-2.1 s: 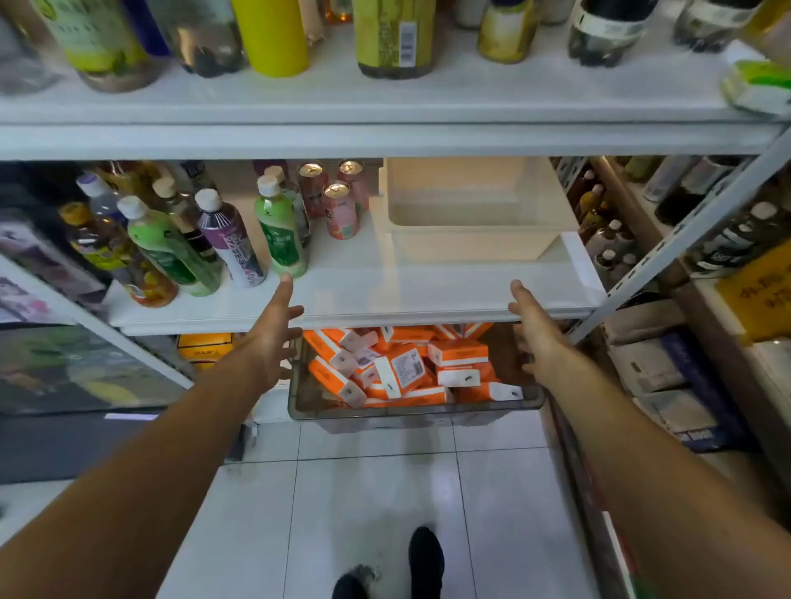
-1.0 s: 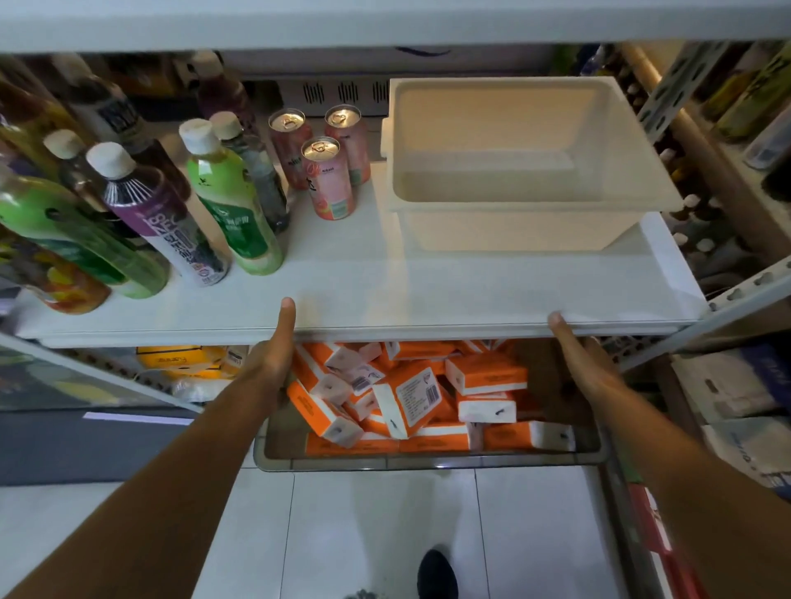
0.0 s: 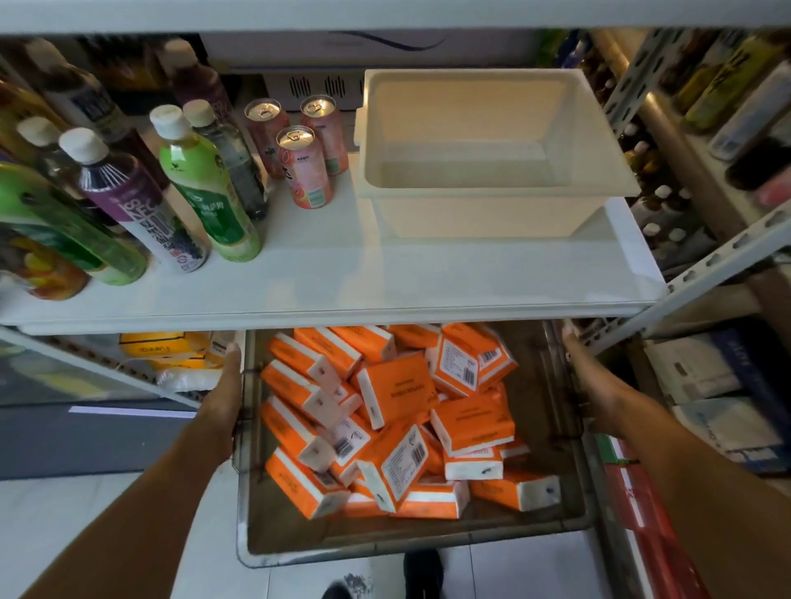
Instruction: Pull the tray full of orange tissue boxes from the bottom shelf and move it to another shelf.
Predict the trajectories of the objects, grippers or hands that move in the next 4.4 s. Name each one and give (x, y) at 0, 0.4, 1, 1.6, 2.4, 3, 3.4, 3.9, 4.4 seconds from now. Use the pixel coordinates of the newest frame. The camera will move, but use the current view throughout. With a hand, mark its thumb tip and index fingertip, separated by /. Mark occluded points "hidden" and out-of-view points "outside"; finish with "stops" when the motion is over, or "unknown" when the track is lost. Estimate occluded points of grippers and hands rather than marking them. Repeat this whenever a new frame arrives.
dark translucent plastic tray: (410, 432) (410, 465) (373, 560) outside hidden hidden hidden hidden hidden
left hand: (234, 335)/(272, 375) (230, 366)/(265, 423) (57, 539)/outside unknown
right hand: (571, 320)/(559, 350) (562, 348)/(555, 377) (536, 401)/(543, 426) (170, 583)/outside unknown

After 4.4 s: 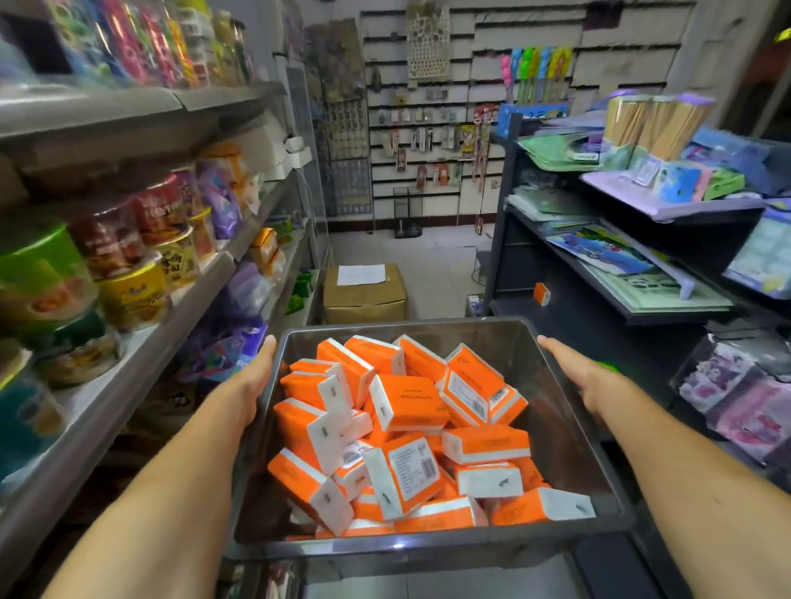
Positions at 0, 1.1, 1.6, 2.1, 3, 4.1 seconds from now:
dark translucent plastic tray: (418, 435) (417, 284) (409, 249) (421, 232) (457, 223) (462, 232)
left hand: (274, 328)/(279, 361) (345, 231)/(350, 257) (354, 199)/(362, 220) (375, 190)/(379, 207) (433, 184)/(434, 196) (471, 191)/(464, 207)
right hand: (531, 330)/(525, 367) (480, 237)/(481, 262) (466, 213)/(473, 240) (474, 208)/(474, 226) (512, 213)/(511, 230) (512, 238)/(501, 246)

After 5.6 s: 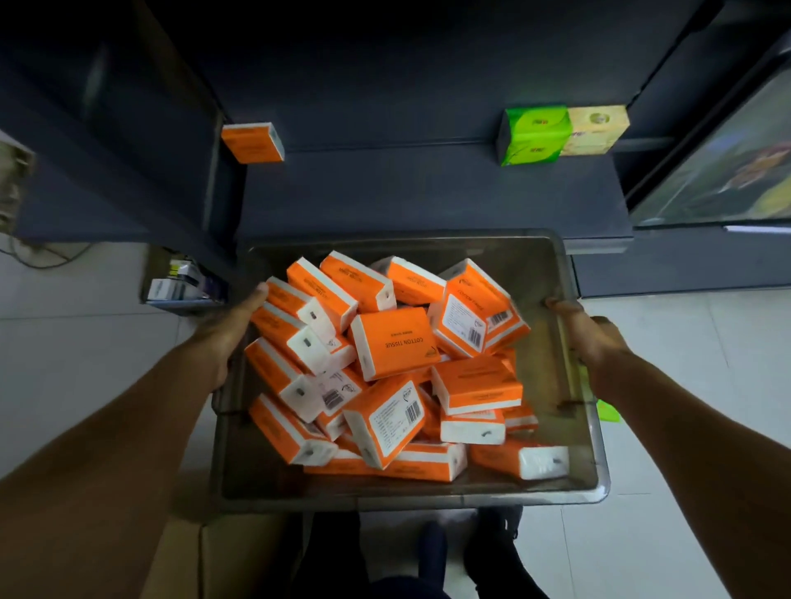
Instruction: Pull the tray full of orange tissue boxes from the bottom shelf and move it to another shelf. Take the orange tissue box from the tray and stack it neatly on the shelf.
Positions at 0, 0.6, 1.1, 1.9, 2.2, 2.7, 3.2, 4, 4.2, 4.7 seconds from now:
dark translucent plastic tray: (408, 371) (406, 364) (400, 349) (406, 352) (408, 357) (410, 372) (404, 386) stops
orange tissue pack: (395, 342) (395, 342) (395, 342) (395, 342) (395, 342) (395, 342) (395, 342) (400, 333) (392, 301) (369, 275)
left hand: (272, 279)/(269, 315) (296, 293)/(294, 329) (305, 292)/(308, 323) (327, 297)/(330, 323) (331, 291)/(332, 314) (353, 292)/(349, 308) (368, 310)/(363, 299) (402, 340)/(393, 325) (395, 315)/(387, 303) (357, 276)/(313, 244)
right hand: (549, 296)/(554, 326) (518, 320)/(520, 335) (495, 317)/(495, 328) (471, 314)/(483, 326) (481, 314)/(489, 320) (471, 300)/(483, 295) (438, 316)/(450, 305) (416, 333)/(425, 310) (411, 313)/(423, 298) (390, 279)/(390, 249)

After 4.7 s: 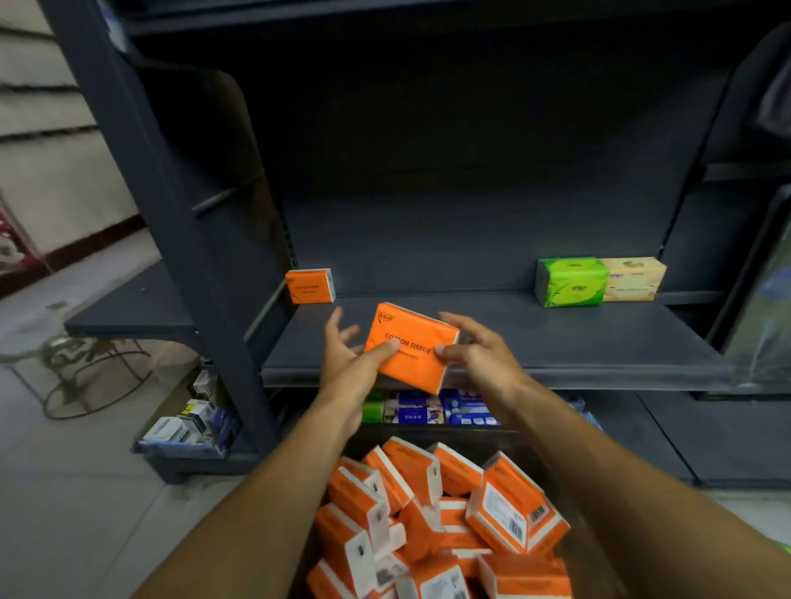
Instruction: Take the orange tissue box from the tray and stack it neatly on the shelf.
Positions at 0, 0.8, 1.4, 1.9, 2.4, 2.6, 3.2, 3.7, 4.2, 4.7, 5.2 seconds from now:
orange tissue pack: (410, 347) (312, 296) (307, 293) (305, 286) stops
orange tissue pack: (414, 468) (414, 468) (414, 468) (414, 468) (414, 468) (414, 468) (410, 463) (388, 386) (321, 320) (311, 308) (309, 307)
left hand: (396, 339)/(351, 307) (303, 298)/(291, 283) (296, 297)/(288, 287) (298, 300)/(289, 295) (362, 411)/(353, 402) (372, 449)/(364, 436) (380, 453)/(378, 427) (363, 391)/(358, 365) (302, 326)/(293, 310) (294, 306)/(290, 298) (292, 302)/(286, 295)
right hand: (436, 345)/(436, 314) (325, 301)/(335, 282) (319, 298)/(327, 284) (340, 303)/(342, 295) (388, 417)/(393, 415) (403, 448)/(404, 446) (407, 457)/(409, 438) (387, 380)/(384, 355) (333, 327)/(339, 306) (322, 310)/(328, 294) (320, 309)/(332, 293)

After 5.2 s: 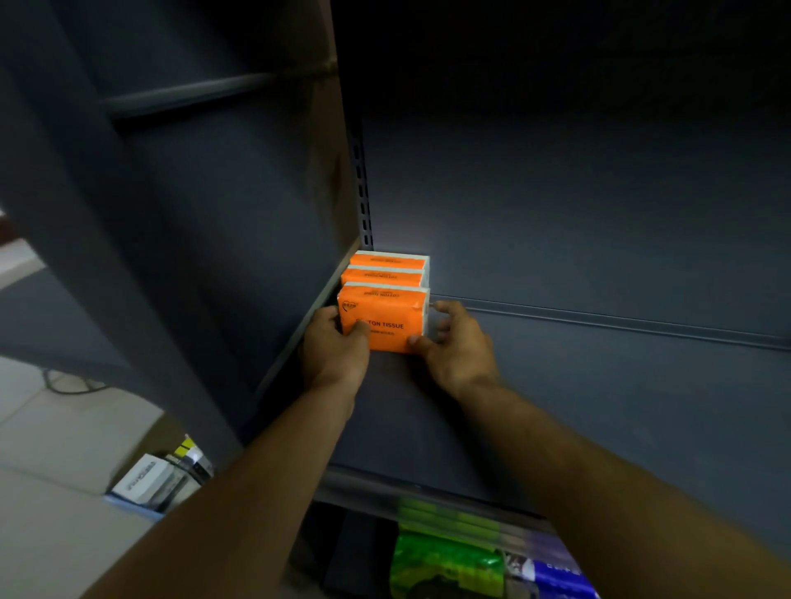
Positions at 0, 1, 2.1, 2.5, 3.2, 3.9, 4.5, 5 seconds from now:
orange tissue pack: (383, 317) (380, 299) stops
orange tissue pack: outside outside outside (556, 579) (391, 363) (375, 336) (373, 322) (373, 322)
left hand: (362, 319)/(353, 308) outside outside outside/(512, 537) (364, 373)/(346, 340) (348, 356)/(342, 320) (385, 402)/(352, 349) outside
right hand: (411, 338)/(432, 306) outside outside outside/(643, 552) (432, 380)/(437, 349) (405, 351)/(421, 319) (466, 419)/(490, 360) outside

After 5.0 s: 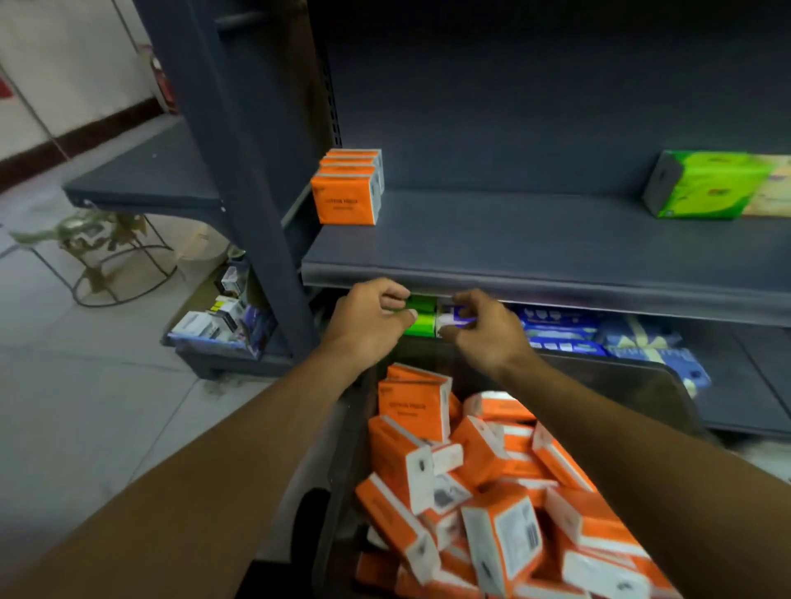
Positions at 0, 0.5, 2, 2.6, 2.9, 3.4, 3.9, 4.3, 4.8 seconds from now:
orange tissue pack: (420, 375) (420, 375) (420, 375) (420, 375) (420, 375) (420, 375) (420, 375) (415, 397) (444, 330)
orange tissue pack: (414, 409) (415, 410) (350, 222) (341, 210) stops
left hand: (414, 313)/(411, 297) (399, 390)/(401, 364) (333, 224)/(318, 212) (326, 216)/(314, 194) (335, 215)/(316, 197) (348, 235)/(345, 227) (391, 357)/(388, 339) (404, 365)/(409, 335) (413, 319)/(421, 292)
right hand: (443, 328)/(454, 298) (431, 401)/(431, 373) (368, 218)/(377, 190) (352, 210)/(367, 190) (353, 212)/(377, 188) (398, 253)/(398, 247) (434, 374)/(435, 360) (434, 394)/(434, 371) (464, 324)/(465, 298)

